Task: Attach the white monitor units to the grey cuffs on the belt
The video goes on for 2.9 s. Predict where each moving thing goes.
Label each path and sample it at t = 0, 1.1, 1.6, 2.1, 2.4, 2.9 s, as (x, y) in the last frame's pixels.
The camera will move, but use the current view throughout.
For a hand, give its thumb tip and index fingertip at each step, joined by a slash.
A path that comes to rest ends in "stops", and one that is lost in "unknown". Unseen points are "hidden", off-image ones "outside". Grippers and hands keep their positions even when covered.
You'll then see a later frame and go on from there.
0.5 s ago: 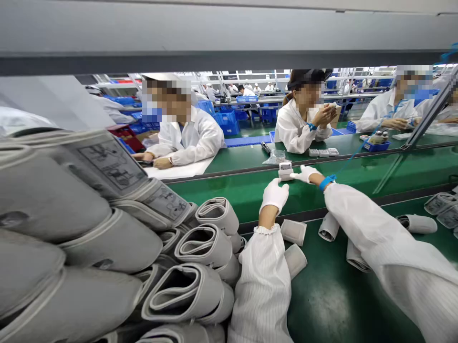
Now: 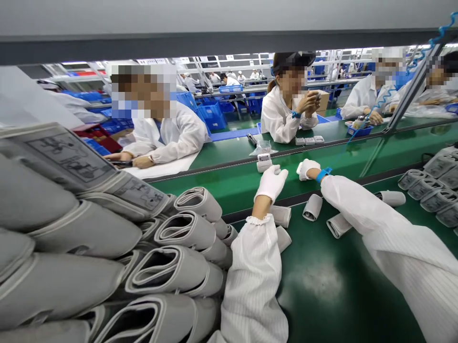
white monitor unit: hidden (283, 163) (291, 167) (291, 168) (291, 168) (296, 162)
rolled grey cuff: (313, 207) (307, 148) (310, 154) (309, 162) stops
left hand: (287, 171)/(282, 166) (287, 147)/(290, 155) (275, 134)/(308, 162) (275, 132)/(309, 159) (273, 132)/(298, 170) (321, 165)/(299, 146)
right hand: (292, 173)/(296, 170) (304, 162)/(305, 129) (305, 171)/(300, 131) (307, 176)/(295, 142) (306, 176)/(294, 143) (307, 167)/(294, 142)

